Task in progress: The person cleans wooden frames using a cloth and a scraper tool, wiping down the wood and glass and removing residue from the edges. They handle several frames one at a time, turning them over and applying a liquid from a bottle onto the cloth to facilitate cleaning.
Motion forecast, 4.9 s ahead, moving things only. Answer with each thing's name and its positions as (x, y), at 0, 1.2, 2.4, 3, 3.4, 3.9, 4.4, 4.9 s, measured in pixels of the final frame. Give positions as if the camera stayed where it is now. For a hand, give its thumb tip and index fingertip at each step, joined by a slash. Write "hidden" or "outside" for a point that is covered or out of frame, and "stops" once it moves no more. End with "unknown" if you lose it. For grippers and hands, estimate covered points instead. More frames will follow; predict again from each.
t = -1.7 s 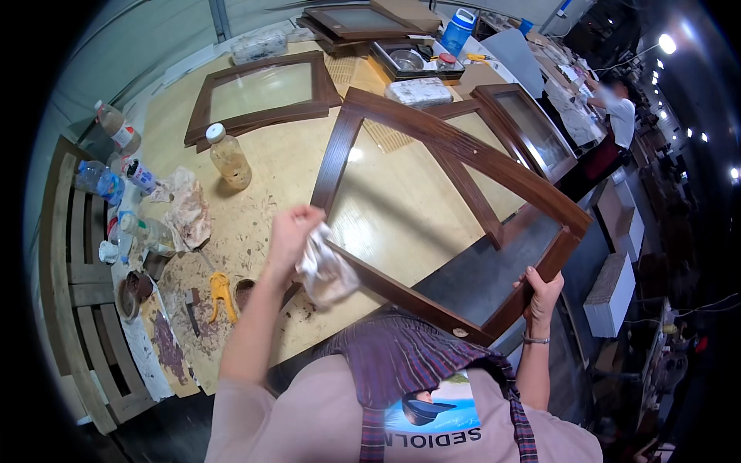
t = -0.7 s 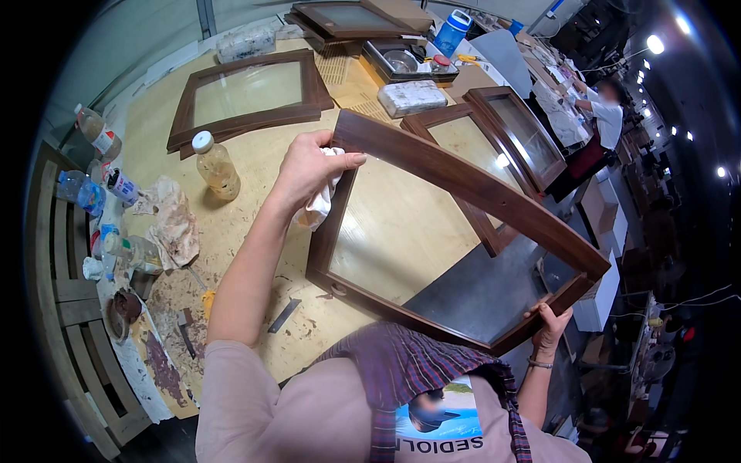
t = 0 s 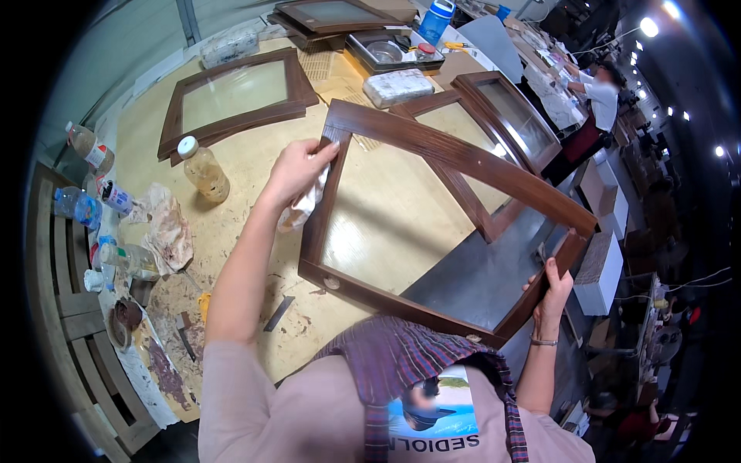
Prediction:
wooden glass door frame with round hinge holes: (428, 226) (349, 212) (352, 224) (345, 221) stops
stained white cloth: (301, 206) (388, 333) (420, 314) (418, 307) (465, 236) (432, 212) stops
dark metal scraper blade: (278, 314) (278, 314) (278, 314) (278, 314) (278, 307) (287, 313) (295, 317) (304, 323)
left hand: (336, 148)/(328, 160) (350, 317)/(356, 308) (409, 304)/(422, 312) (345, 299)/(338, 287) (277, 310)/(270, 304) (282, 318)/(278, 308) (290, 325)/(287, 314) (305, 340)/(299, 321)
right hand: (550, 256)/(548, 262) (316, 96)/(327, 86) (279, 158)/(281, 146) (436, 298)/(421, 291) (501, 225)/(491, 201) (411, 215)/(406, 190) stops

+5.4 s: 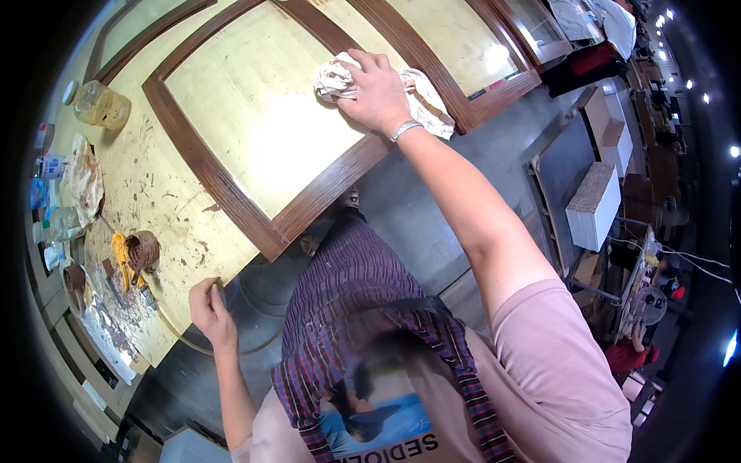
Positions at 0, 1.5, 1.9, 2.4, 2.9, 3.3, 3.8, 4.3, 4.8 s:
stained white cloth: (376, 93) (379, 105) (350, 202) (355, 190) (360, 188) (357, 183) (352, 179) (346, 178) (338, 194)
dark metal scraper blade: (219, 289) (274, 240) (306, 190) (312, 168) (184, 217) (223, 198) (319, 168) (304, 167) (304, 183)
left hand: (215, 284)/(214, 277) (261, 229)/(266, 233) (296, 197)/(293, 192) (317, 184)/(311, 185) (174, 212)/(187, 218) (223, 201)/(224, 196) (320, 177)/(318, 173) (300, 174)/(302, 182) (299, 188)/(300, 196)
right hand: (342, 97)/(340, 65) (337, 119)/(322, 95) (305, 202)/(312, 205) (322, 170)/(328, 187) (326, 163)/(332, 183) (325, 156)/(337, 174) (319, 151)/(332, 167) (355, 24)/(347, 11) outside

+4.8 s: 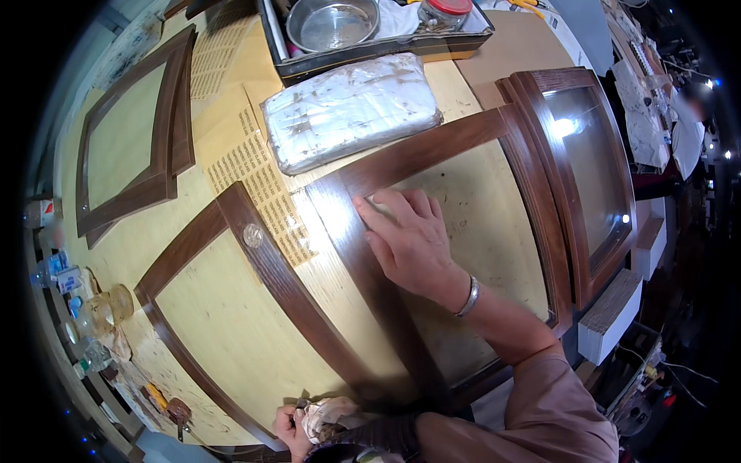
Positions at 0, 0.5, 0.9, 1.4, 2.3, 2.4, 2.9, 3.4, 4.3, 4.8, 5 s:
wooden glass door frame with plain face: (463, 249) (463, 249) (463, 249) (463, 249) (463, 249) (463, 249) (457, 238) (454, 249) (440, 273) (361, 322) (333, 316)
stained white cloth: (328, 417) (325, 420) (327, 419) (328, 419) (326, 413) (315, 417) (296, 376) (309, 313) (305, 371) (283, 441) (277, 439)
dark metal scraper blade: (301, 404) (300, 405) (301, 404) (301, 404) (294, 396) (279, 394) (235, 293) (312, 188) (274, 283) (229, 406) (224, 409)
left hand: (297, 408)/(297, 412) (296, 408)/(296, 411) (296, 409)/(295, 412) (296, 408)/(296, 411) (288, 400)/(289, 404) (277, 399)/(280, 403) (241, 308)/(252, 294) (328, 211)/(312, 173) (294, 309)/(288, 286) (249, 408)/(236, 392) (243, 412)/(231, 399)
right hand: (374, 235)/(359, 201) (375, 237)/(360, 207) (375, 234)/(360, 208) (376, 234)/(361, 208) (392, 256)/(383, 224) (423, 273)/(423, 242) (523, 342)/(531, 345) (508, 339)/(518, 332) (534, 342)/(531, 337) (504, 344)/(504, 332) (478, 317)/(481, 308)

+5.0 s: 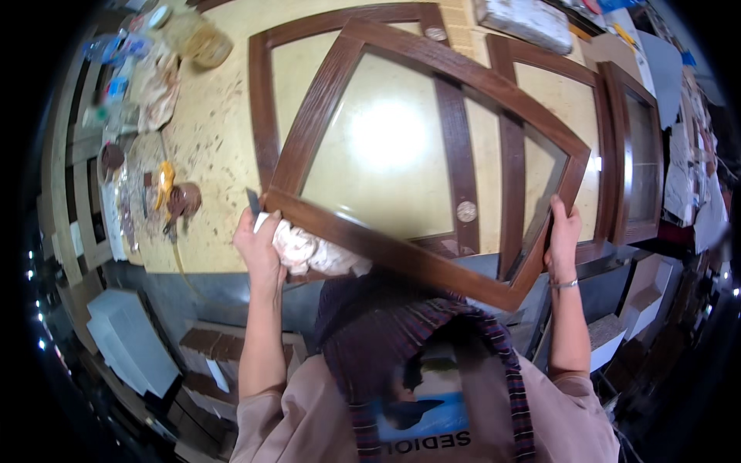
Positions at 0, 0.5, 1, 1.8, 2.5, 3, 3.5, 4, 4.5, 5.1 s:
wooden glass door frame with plain face: (426, 156) (411, 151) (397, 148) (406, 139) (405, 141) (409, 144) (409, 153) stops
dark metal scraper blade: (254, 205) (265, 229) (251, 229) (378, 203) (378, 206) (371, 210) (362, 218) (354, 222) stops
putty-coated spatula: (175, 215) (175, 215) (175, 215) (175, 215) (175, 214) (193, 216) (271, 208) stops
left hand: (277, 214)/(270, 196) (281, 239)/(276, 226) (251, 244)/(257, 232) (179, 253)/(179, 248) (173, 216)/(173, 215) (181, 237)/(183, 224) (258, 221)/(261, 203) (254, 218)/(265, 200) stops
right hand: (554, 198)/(552, 199) (546, 180)/(551, 188) (363, 248)/(360, 236) (369, 226)/(367, 235) (369, 228)/(367, 239) (361, 233)/(360, 242) (355, 239)/(353, 243) (348, 246)/(362, 249) stops

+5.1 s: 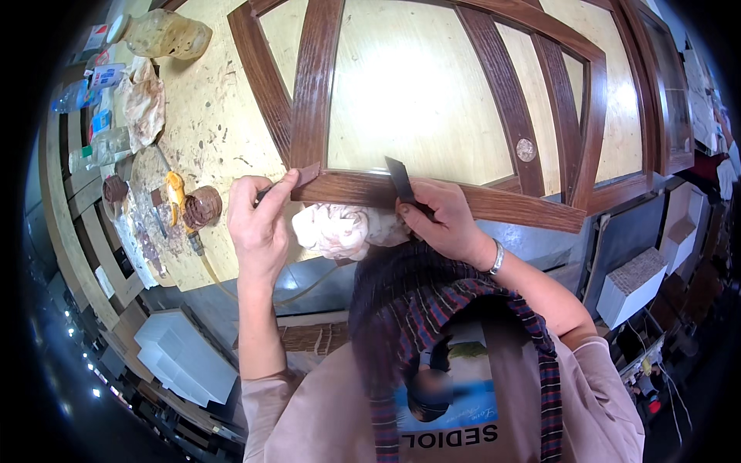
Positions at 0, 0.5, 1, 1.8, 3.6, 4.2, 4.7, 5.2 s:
wooden glass door frame with plain face: (449, 100) (452, 100) (439, 97) (450, 93) (473, 104) (448, 89) (471, 93) (599, 109)
stained white cloth: (345, 229) (345, 229) (345, 229) (361, 213) (204, 143) stops
dark metal scraper blade: (401, 182) (401, 179) (410, 176) (511, 215) (387, 240) (366, 216) (376, 209) (529, 122)
putty-coated spatula: (298, 181) (299, 175) (191, 222) (194, 233) stops
left hand: (280, 205)/(295, 173) (279, 194)/(295, 166) (190, 233)/(178, 217) (323, 220)/(320, 204) (387, 238)/(395, 235) (360, 216)/(364, 207) (370, 206)/(369, 195) (525, 100)/(529, 104)
right hand: (399, 210)/(416, 208) (399, 208)/(417, 207) (405, 204)/(409, 207) (503, 221)/(492, 223) (459, 223)/(457, 218) (570, 86)/(581, 91) (583, 102)/(585, 100) (639, 198)/(640, 195)

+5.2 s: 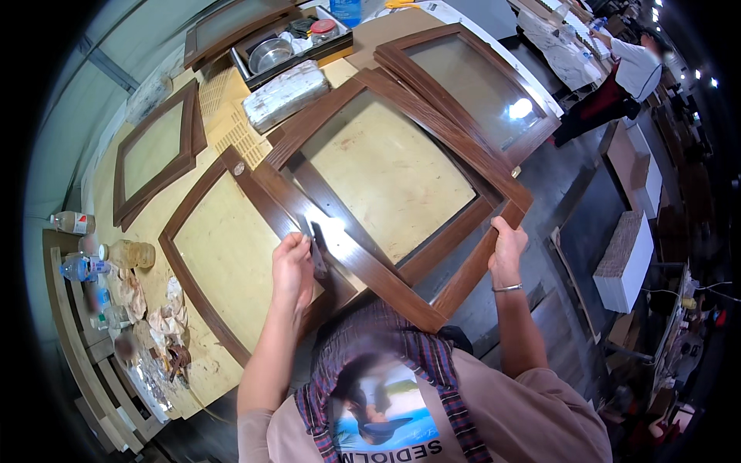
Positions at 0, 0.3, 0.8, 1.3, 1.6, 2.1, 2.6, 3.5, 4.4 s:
wooden glass door frame with round hinge holes: (237, 255) (237, 255) (237, 255) (237, 255) (237, 255) (237, 255) (237, 255) (247, 270) (242, 275)
wooden glass door frame with plain face: (391, 185) (389, 181) (380, 175) stops
dark metal scraper blade: (315, 249) (313, 206) (264, 243) (251, 313) (269, 310) (279, 308) (260, 318) (190, 344) (202, 355)
left hand: (304, 237)/(307, 238) (307, 201)/(310, 201) (258, 238)/(263, 240) (248, 310)/(248, 311) (267, 305)/(267, 306) (278, 306)/(278, 307) (263, 322)/(262, 317) (196, 354)/(187, 349) (278, 369)/(275, 359)
right hand: (493, 218)/(497, 212) (481, 212)/(489, 207) (471, 211)/(483, 225) (696, 267)/(713, 287) unknown

